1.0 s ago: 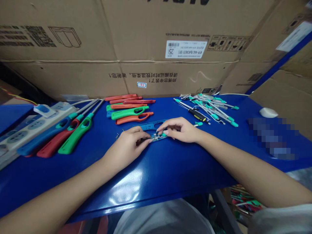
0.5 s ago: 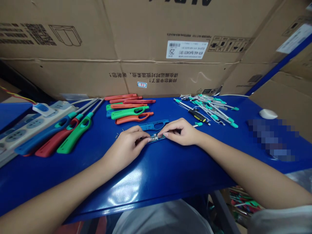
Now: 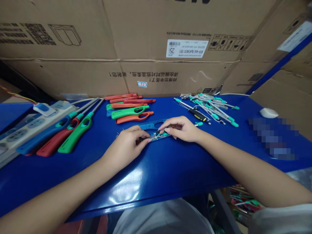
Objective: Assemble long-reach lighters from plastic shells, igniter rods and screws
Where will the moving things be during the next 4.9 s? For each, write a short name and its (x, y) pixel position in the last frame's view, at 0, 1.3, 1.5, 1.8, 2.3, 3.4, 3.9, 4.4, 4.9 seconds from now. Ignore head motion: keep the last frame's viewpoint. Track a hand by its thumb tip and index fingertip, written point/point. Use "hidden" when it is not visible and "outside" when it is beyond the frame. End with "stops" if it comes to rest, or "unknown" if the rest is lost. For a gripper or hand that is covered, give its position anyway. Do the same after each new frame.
blue lighter shell cover: (151, 125) (151, 125) (152, 124) (157, 122) (159, 117) (156, 135) stops
left hand: (150, 139)/(151, 139) (149, 139)/(151, 139) (149, 138)/(150, 136) (149, 138)/(149, 139) (146, 129)/(150, 115) (149, 141)/(151, 133) (148, 142)/(151, 132) (146, 140)/(150, 129) (147, 141)/(151, 129)
right hand: (164, 130)/(159, 131) (170, 125)/(161, 125) (169, 127)/(167, 129) (172, 125)/(172, 125) (171, 118)/(173, 118) (168, 139)/(161, 130) (168, 140)/(161, 130) (169, 139)/(162, 128) (174, 137)/(178, 134)

